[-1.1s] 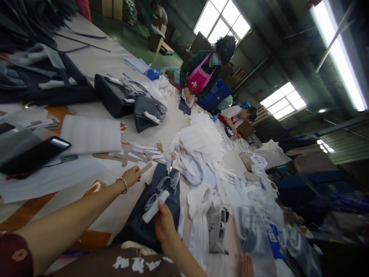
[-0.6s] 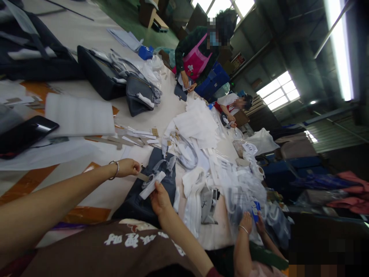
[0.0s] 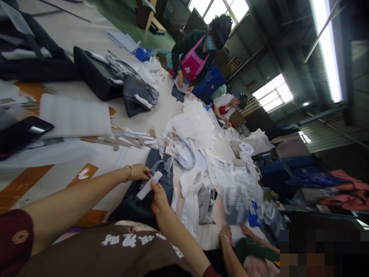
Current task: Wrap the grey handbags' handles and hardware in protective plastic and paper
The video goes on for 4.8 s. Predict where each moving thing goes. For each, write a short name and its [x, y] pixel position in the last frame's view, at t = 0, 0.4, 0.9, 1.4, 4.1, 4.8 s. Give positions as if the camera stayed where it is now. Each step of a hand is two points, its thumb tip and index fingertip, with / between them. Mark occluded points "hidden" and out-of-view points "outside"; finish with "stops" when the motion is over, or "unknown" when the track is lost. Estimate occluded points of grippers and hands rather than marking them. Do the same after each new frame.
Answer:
right hand: [151, 181]/[150, 180] [213, 208]/[220, 218] [159, 180]/[155, 179] [160, 180]/[157, 181] unknown

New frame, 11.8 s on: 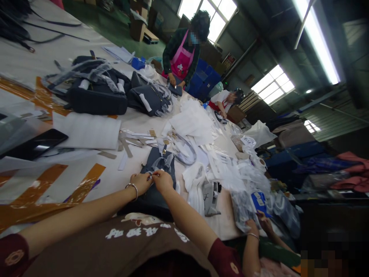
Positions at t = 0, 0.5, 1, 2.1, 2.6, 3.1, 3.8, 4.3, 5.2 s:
plastic-wrapped grey shoulder strap: [183, 149] [183, 149] [183, 149] [183, 149] [183, 149] [183, 153] [178, 160] [182, 170] [174, 189]
left hand: [153, 177]/[151, 180] [154, 178]/[151, 181] [153, 180]/[151, 181] [147, 180]/[143, 173] [147, 179]/[143, 170] [121, 201]/[116, 197] [144, 188]/[137, 173] [153, 176]/[147, 175] [174, 185]/[174, 187]
right hand: [153, 177]/[152, 176] [153, 178]/[156, 175] [153, 181]/[148, 178] [172, 178]/[174, 173] [167, 191]/[171, 190] [172, 159]/[172, 163] [184, 162]/[182, 160] [187, 182]/[186, 182] [181, 208]/[182, 191]

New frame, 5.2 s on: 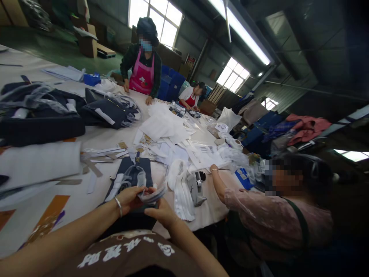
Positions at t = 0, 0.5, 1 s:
plastic-wrapped grey shoulder strap: [153, 193] [161, 189] [171, 196]
right hand: [151, 206]/[151, 190] [158, 197]/[157, 196] [163, 201]/[158, 196]

